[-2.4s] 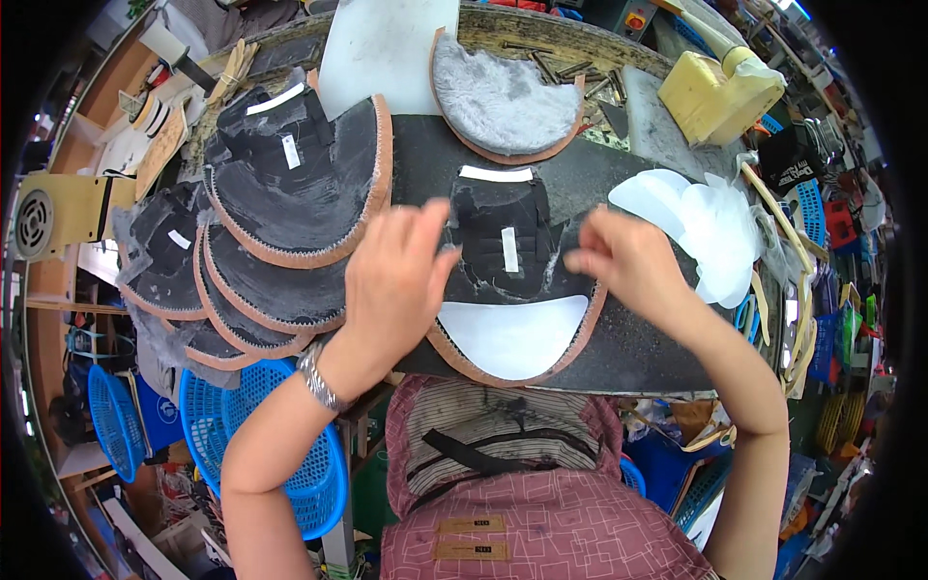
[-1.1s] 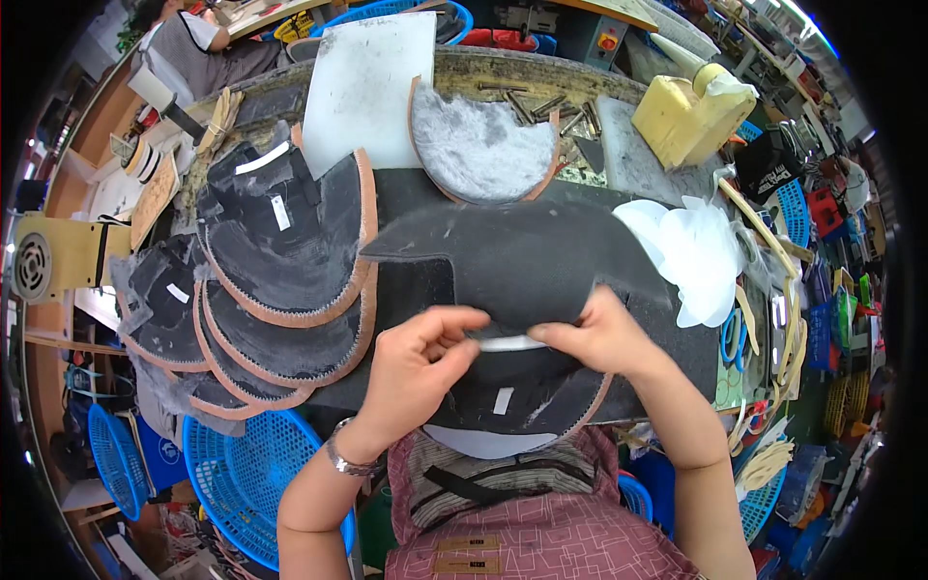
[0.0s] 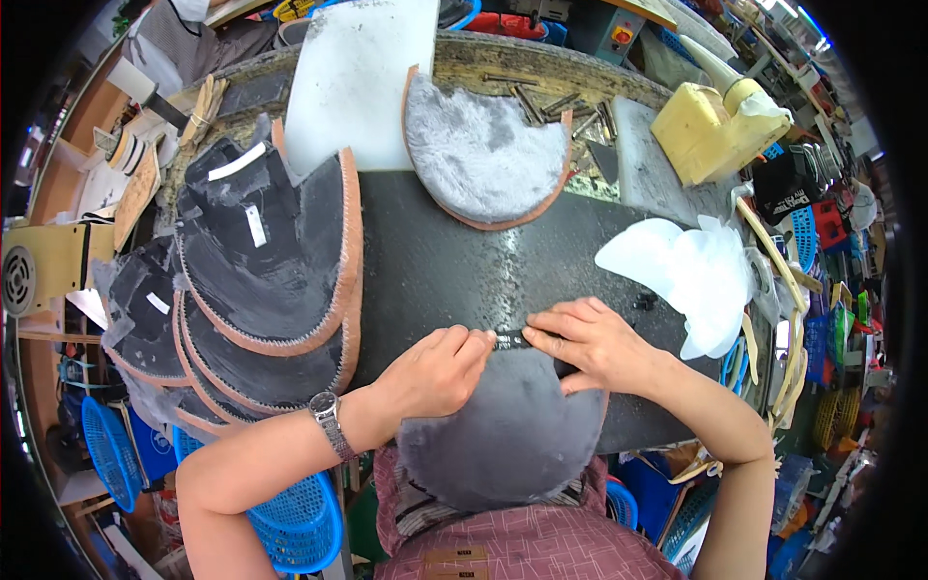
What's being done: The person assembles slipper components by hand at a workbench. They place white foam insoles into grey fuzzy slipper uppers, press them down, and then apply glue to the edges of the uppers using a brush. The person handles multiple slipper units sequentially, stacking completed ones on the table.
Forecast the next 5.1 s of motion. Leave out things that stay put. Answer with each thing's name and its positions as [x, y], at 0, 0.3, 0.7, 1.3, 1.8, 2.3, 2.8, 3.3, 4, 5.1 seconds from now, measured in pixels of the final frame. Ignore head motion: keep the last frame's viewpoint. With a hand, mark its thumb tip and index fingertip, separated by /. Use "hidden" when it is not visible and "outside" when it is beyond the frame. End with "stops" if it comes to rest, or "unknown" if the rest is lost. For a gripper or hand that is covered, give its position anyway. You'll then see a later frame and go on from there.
grey fur-lined slipper upper: [500, 413] [521, 432] [504, 437] [500, 414] [496, 402] [490, 360] [478, 152] stops
grey fur-lined slipper upper: [268, 249] [268, 249] [268, 249] [268, 249] [268, 249] [281, 258] [346, 332] [500, 348] [489, 341] [513, 389]
white crescent foam insert: hidden hidden hidden hidden hidden hidden hidden [776, 360] [492, 407] [512, 487]
left hand: [470, 367]/[489, 336] [462, 375]/[492, 343] [487, 347]/[488, 323] [515, 379]/[514, 317] [532, 417]/[533, 343] [280, 179]/[238, 155] [197, 240]/[162, 181] [459, 380]/[471, 355] [440, 388]/[432, 321] [469, 454]/[496, 439]
right hand: [566, 388]/[529, 337] [565, 385]/[529, 379] [579, 422]/[535, 379] [560, 459]/[525, 444] [585, 430]/[558, 384] [553, 409]/[537, 408] [687, 260]/[696, 238] [785, 367]/[792, 363] [544, 396]/[548, 385] [573, 409]/[549, 381]

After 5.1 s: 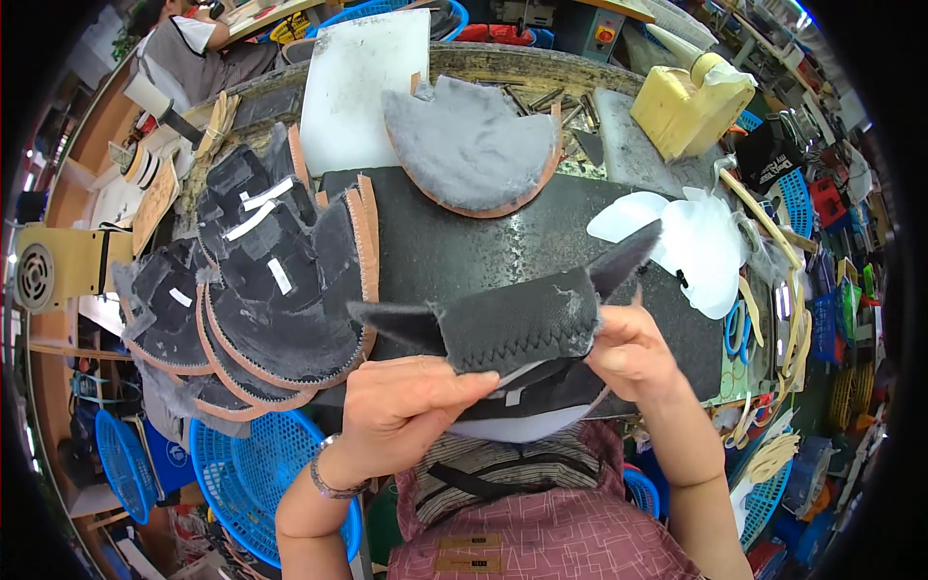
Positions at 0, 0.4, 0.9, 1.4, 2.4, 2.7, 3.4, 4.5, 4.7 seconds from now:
grey fur-lined slipper upper: [515, 333] [505, 413] [510, 402] [512, 415] [517, 419] [507, 382] [506, 389] [464, 133] [464, 133]
grey fur-lined slipper upper: [287, 297] [287, 297] [287, 297] [287, 297] [287, 297] [287, 297] [287, 297] [387, 346] [489, 325]
left hand: [478, 396]/[501, 371] [477, 332]/[477, 306] [480, 336]/[486, 323] [486, 335]/[490, 320] [493, 328]/[488, 310] [483, 311]/[497, 286] [523, 369]/[520, 303] [282, 291]/[249, 249] [460, 260]/[460, 206]
right hand: [572, 348]/[547, 323] [544, 335]/[531, 308] [547, 336]/[535, 319] [552, 329]/[531, 311] [576, 377]/[542, 329] [599, 368]/[581, 333] [565, 448]/[533, 428] [691, 233]/[694, 224] [678, 277]/[683, 266]

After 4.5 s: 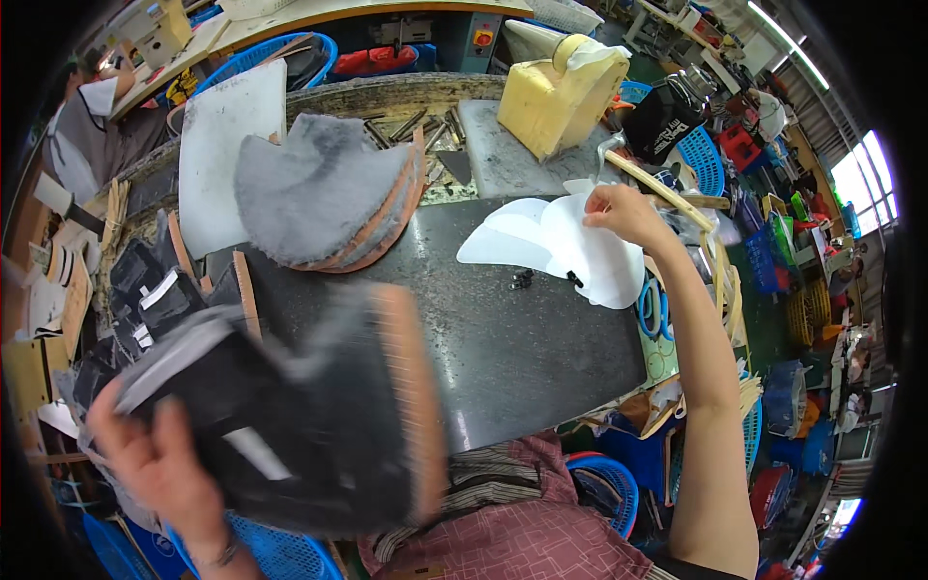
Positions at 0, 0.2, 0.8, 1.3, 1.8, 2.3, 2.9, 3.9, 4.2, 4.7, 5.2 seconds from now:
grey fur-lined slipper upper: [283, 420] [374, 378] [363, 373] [363, 373] [363, 373] [363, 373] [360, 405] [410, 441] [398, 444] [391, 422] [394, 425]
white crescent foam insert: hidden hidden [587, 246] [547, 336] [390, 437] [388, 437] [431, 472] hidden hidden hidden hidden
left hand: [175, 396]/[140, 364] [323, 327]/[304, 278] [538, 312]/[536, 276] [538, 333]/[540, 304] [337, 435]/[305, 386] [311, 363]/[281, 321] [359, 454]/[362, 426] [356, 378]/[360, 354] [311, 371]/[343, 347] [355, 351]/[365, 328] [413, 419]/[396, 357]
right hand: [579, 226]/[581, 215] [574, 273]/[577, 260] [576, 219]/[572, 194] [582, 337]/[592, 288] [440, 394]/[449, 393] [413, 320]/[425, 295] [416, 368]/[403, 360] [430, 374]/[406, 357] [466, 389]/[413, 360] [477, 439]/[431, 433] [485, 460]/[435, 438]

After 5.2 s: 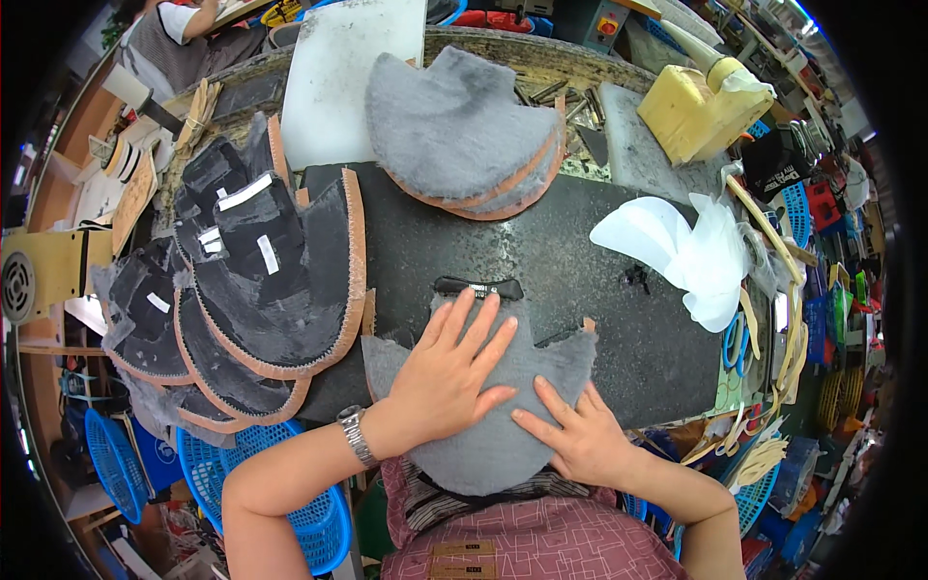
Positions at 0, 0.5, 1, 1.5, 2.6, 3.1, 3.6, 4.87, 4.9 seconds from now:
grey fur-lined slipper upper: [481, 391] [479, 390] [477, 390] [481, 397] [457, 137] stops
grey fur-lined slipper upper: [278, 275] [278, 275] [278, 275] [278, 275] [266, 276] [423, 321] [423, 321] [452, 330] [460, 334]
white crescent foam insert: hidden hidden hidden hidden hidden [707, 246] [787, 221] [456, 414] [468, 415]
left hand: [505, 390]/[510, 322] [509, 391]/[518, 322] [510, 328]/[513, 317] [516, 340]/[508, 321] [185, 248]/[171, 230] [631, 348]/[662, 304] [701, 298]/[697, 267] [413, 286]/[394, 240] [415, 285]/[398, 241]
right hand: [554, 447]/[520, 414] [536, 478]/[527, 421] [578, 425]/[547, 397] [573, 428]/[539, 407] [509, 247]/[499, 198] [702, 281]/[698, 261] [778, 201]/[789, 190] [487, 276]/[501, 269] [483, 280]/[494, 278]

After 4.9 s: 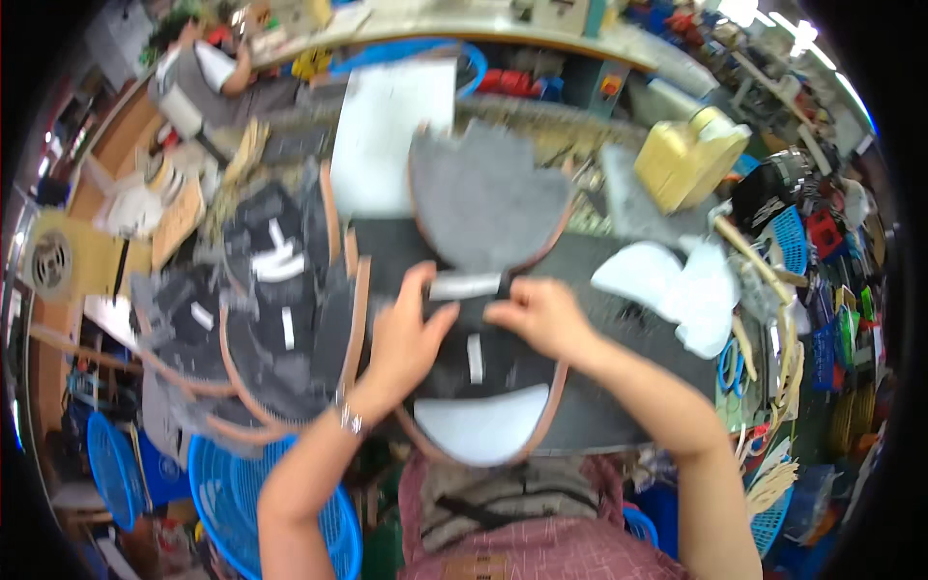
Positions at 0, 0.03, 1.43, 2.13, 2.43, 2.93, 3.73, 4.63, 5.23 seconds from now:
grey fur-lined slipper upper: [478, 362] [485, 366] [508, 431] [511, 437] [508, 423] [507, 426] [512, 418] [506, 430] [473, 184]
left hand: [451, 318]/[436, 280] [453, 316]/[441, 280] [484, 372]/[493, 353] [510, 372]/[498, 351] [507, 357]/[526, 335] [504, 386]/[526, 349] [515, 406]/[521, 382] [518, 415]/[534, 389] [269, 306]/[259, 284]
right hand: [511, 313]/[523, 308] [508, 316]/[517, 315] [544, 378]/[529, 355] [573, 415]/[545, 370] [576, 456]/[545, 450] [576, 457]/[558, 442] [554, 368]/[548, 337] [541, 482]/[522, 468] [561, 295]/[555, 258]

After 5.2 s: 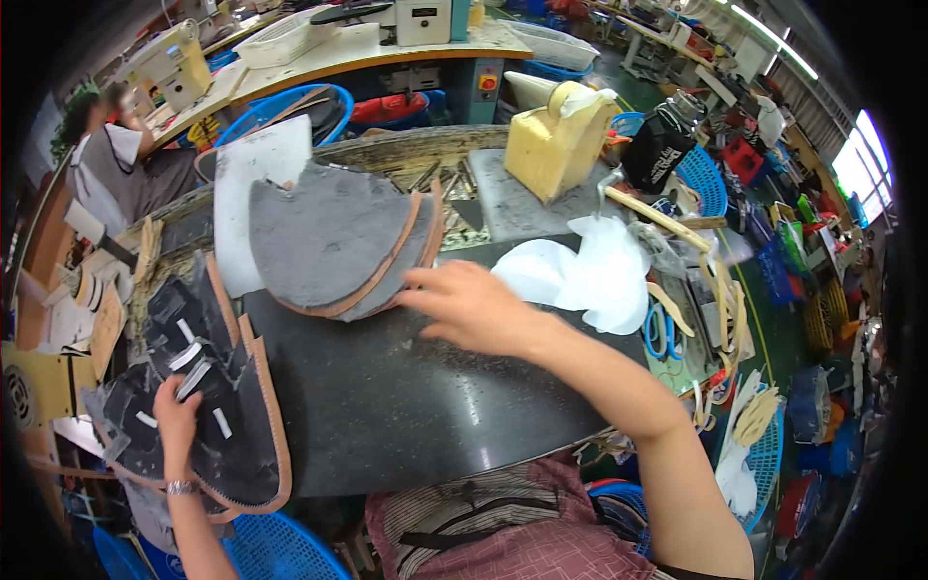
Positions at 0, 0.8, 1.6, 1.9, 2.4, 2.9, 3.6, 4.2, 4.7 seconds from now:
grey fur-lined slipper upper: [232, 432] [375, 406] [375, 406] [375, 406] [375, 406] [382, 438] [434, 384] [414, 459] [416, 459]
white crescent foam insert: hidden [614, 299] [424, 420] [400, 464] [393, 463] [393, 493] [417, 500] hidden hidden
left hand: [198, 397]/[184, 378] [558, 353]/[584, 311] [384, 413]/[388, 403] [354, 463]/[347, 437] [330, 451]/[315, 409] [336, 415]/[337, 384] [365, 419]/[330, 376] [378, 421]/[381, 393] [375, 433]/[394, 400]
right hand: [446, 325]/[426, 292] [628, 321]/[620, 297] [484, 389]/[482, 387] [441, 431]/[451, 428] [436, 406]/[443, 380] [414, 384]/[406, 385] [446, 415]/[425, 403] [442, 404]/[423, 388] [477, 438]/[438, 402]

